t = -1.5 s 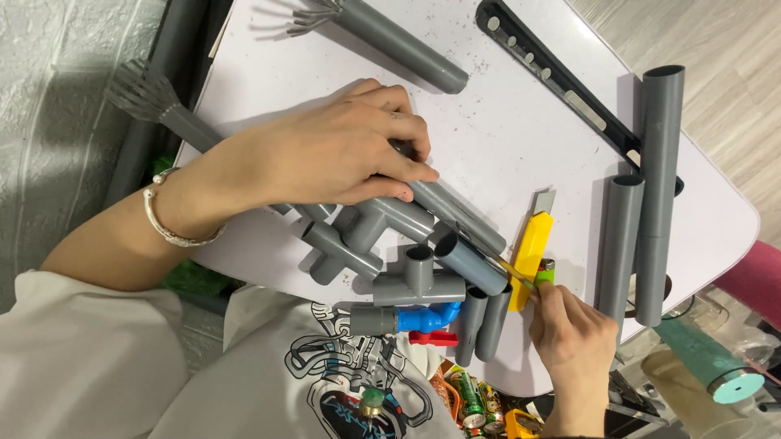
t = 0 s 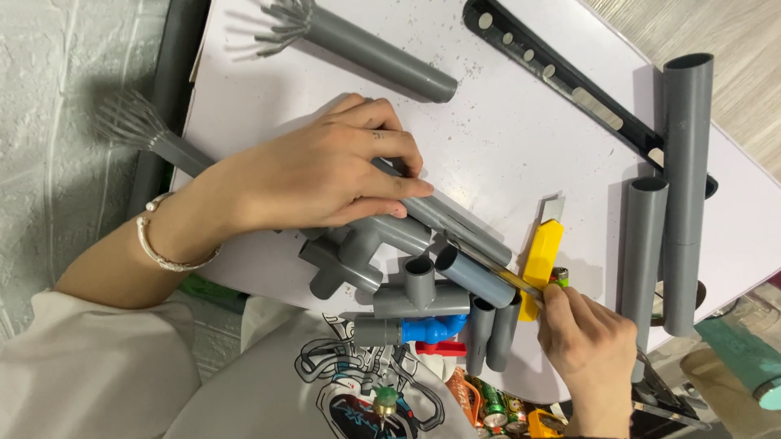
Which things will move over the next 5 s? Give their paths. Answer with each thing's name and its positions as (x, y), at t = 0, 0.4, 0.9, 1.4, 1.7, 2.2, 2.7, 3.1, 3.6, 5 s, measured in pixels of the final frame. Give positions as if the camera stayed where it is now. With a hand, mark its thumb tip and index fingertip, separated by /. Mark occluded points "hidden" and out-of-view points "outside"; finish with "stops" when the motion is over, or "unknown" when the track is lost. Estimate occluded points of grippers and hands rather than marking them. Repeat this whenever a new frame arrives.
metal hacksaw blade: (517, 282) (516, 284) (518, 285) (529, 286) (533, 282) (533, 284) (527, 284) (525, 280) (535, 283) (527, 280)
right hand: (547, 288)/(554, 304) (544, 292)/(553, 306) (537, 303)/(555, 310) (554, 303)/(559, 312) (558, 303)/(558, 310) (554, 305)/(556, 310) (552, 307)/(552, 315) (547, 301)/(548, 307) (557, 310)/(555, 314) (546, 295)/(552, 311)

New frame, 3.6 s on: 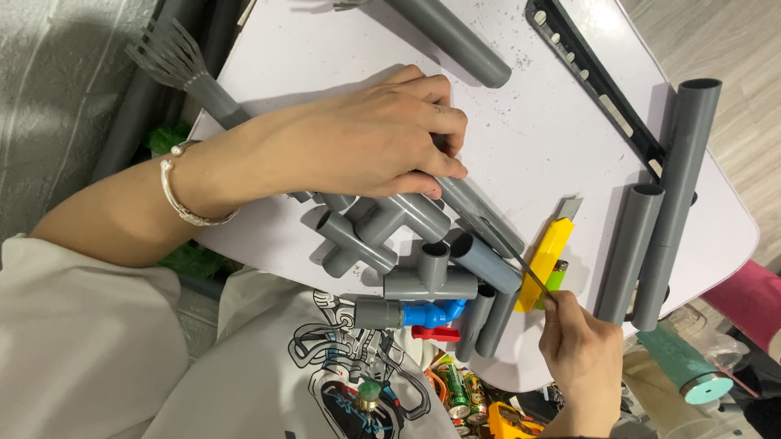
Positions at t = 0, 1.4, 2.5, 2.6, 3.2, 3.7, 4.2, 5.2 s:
right hand: (554, 302)/(551, 306) (546, 287)/(550, 302) (549, 292)/(553, 305) (541, 285)/(548, 303) (543, 285)/(550, 307) (551, 284)/(546, 292) (546, 289)/(546, 294) (540, 286)/(543, 299)

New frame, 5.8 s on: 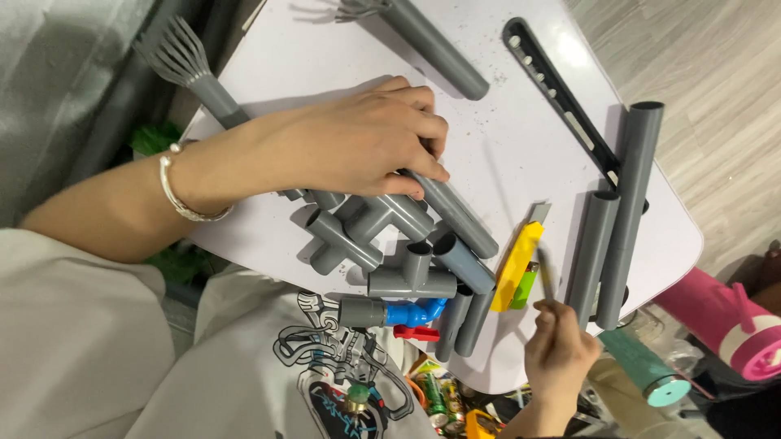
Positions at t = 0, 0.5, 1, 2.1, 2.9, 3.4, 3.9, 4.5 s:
gray PVC pipe with lengthwise slits: (439, 199) (464, 226) outside (742, 420) (759, 435) (741, 416) (736, 403) (723, 390)
metal hacksaw blade: (547, 280) (578, 268) (602, 267) (590, 392) (572, 392) (567, 376) (558, 372) (551, 349)
left hand: (420, 200)/(440, 182) (442, 239)/(459, 199) outside outside/(741, 364) outside/(769, 358) outside/(746, 340) outside/(737, 324) outside/(723, 328)
right hand: (549, 313)/(538, 310) (575, 318)/(588, 291) (583, 310)/(601, 280) (565, 403)/(661, 386) (544, 390)/(636, 407) (533, 375)/(623, 392) (531, 377)/(619, 378) (518, 356)/(591, 371)

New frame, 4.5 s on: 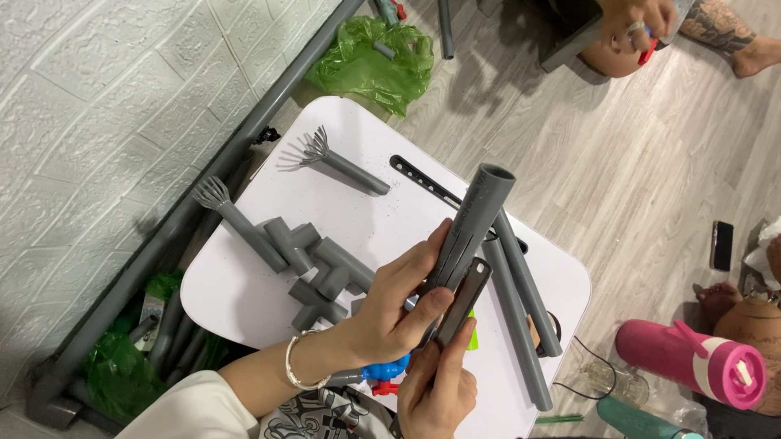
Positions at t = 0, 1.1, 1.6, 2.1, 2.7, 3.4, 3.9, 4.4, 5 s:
gray PVC pipe with lengthwise slits: (458, 250) (445, 250) (451, 255) (448, 258) (444, 266) (443, 268) (440, 266) stops
metal hacksaw blade: (449, 327) (440, 334) (445, 335) (444, 338) (440, 345) (441, 352) (442, 350) (439, 351) (433, 348)
left hand: (446, 292)/(452, 227) (422, 284)/(436, 230) (427, 288)/(445, 239) (420, 289)/(441, 238) (423, 295)/(434, 248) (420, 293)/(437, 242) (417, 293)/(434, 241) stops
right hand: (436, 348)/(471, 326) (429, 352)/(462, 331) (435, 355)/(469, 333) (435, 356)/(468, 333) (428, 361)/(472, 318) (433, 360)/(471, 321) (435, 362)/(466, 309) (430, 358)/(468, 321) (426, 358)/(459, 331)

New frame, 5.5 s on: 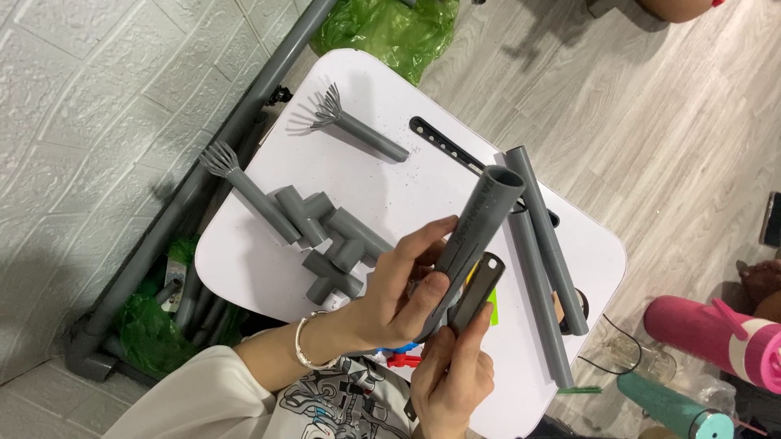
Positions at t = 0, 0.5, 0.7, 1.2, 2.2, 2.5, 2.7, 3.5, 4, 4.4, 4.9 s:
right hand: (450, 333)/(487, 309) (444, 335)/(479, 315) (438, 337)/(474, 315) (449, 331)/(487, 310) (448, 330)/(486, 311) (449, 330)/(484, 310) (441, 334)/(477, 314) (441, 333)/(477, 313) (440, 334)/(478, 315) (450, 331)/(486, 311) (436, 338)/(471, 318)

